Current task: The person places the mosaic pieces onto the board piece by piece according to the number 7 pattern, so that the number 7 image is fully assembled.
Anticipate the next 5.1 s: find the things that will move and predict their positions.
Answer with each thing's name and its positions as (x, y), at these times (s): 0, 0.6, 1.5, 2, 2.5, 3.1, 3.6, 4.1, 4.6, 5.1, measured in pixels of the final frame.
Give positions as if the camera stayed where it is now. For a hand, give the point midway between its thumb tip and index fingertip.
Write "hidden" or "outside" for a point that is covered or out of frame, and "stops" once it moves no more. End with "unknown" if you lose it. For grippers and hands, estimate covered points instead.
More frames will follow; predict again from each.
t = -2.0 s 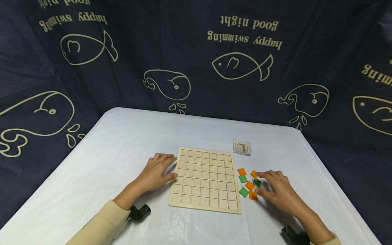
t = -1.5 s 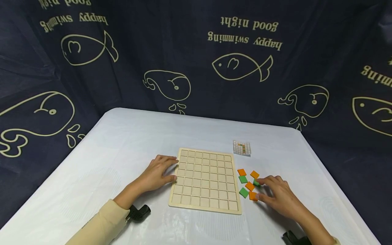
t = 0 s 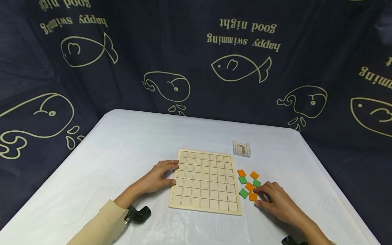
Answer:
orange square mosaic tile: (253, 197) (253, 197) (253, 197) (253, 197) (251, 192) (240, 183) (230, 175) (220, 166) (213, 163) (208, 162)
right hand: (255, 199) (256, 200) (256, 201) (256, 200) (254, 195) (244, 186) (234, 177) (224, 168) (217, 165) (211, 163)

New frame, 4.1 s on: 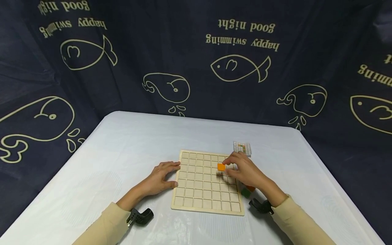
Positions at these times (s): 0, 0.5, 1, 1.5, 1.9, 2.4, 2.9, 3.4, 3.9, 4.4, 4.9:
orange square mosaic tile: (221, 167) (214, 164) (209, 162) (205, 160) (203, 158) (201, 160) stops
right hand: (225, 168) (217, 165) (212, 163) (208, 161) (205, 159) (203, 161) (202, 163) (202, 164) (202, 164) (202, 162) (206, 159)

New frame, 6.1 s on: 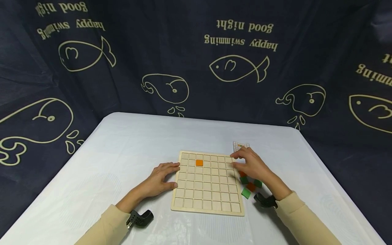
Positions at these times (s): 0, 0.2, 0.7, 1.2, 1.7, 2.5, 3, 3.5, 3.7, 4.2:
green square mosaic tile: (246, 193) (246, 193) (246, 193) (246, 193) (246, 193) (248, 195) (248, 196) (248, 194) (248, 192) (244, 186)
right hand: (232, 161) (237, 164) (244, 174) (245, 187) (246, 194) (250, 199) (251, 200) (251, 197) (251, 194) (248, 188)

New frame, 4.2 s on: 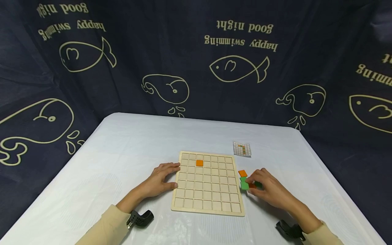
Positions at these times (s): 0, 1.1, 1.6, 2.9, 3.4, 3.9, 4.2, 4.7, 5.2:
green square mosaic tile: (244, 186) (230, 173) (224, 167) (211, 161) (209, 160) (208, 163) stops
right hand: (248, 189) (234, 174) (228, 169) (214, 163) (211, 162) (210, 165) stops

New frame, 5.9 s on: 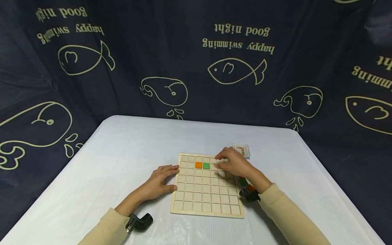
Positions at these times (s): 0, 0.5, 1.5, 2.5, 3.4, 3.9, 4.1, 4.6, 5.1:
right hand: (216, 163) (226, 164) (246, 174) (260, 185) (254, 191) (252, 193) (254, 193) (255, 193) (250, 188)

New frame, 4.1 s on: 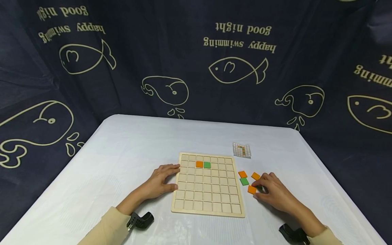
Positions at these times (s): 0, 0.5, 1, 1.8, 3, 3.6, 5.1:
orange square mosaic tile: (252, 190) (252, 190) (247, 184) (233, 173) (219, 165) (215, 164) (215, 166)
right hand: (255, 193) (256, 192) (251, 187) (237, 175) (222, 166) (217, 166) (217, 169)

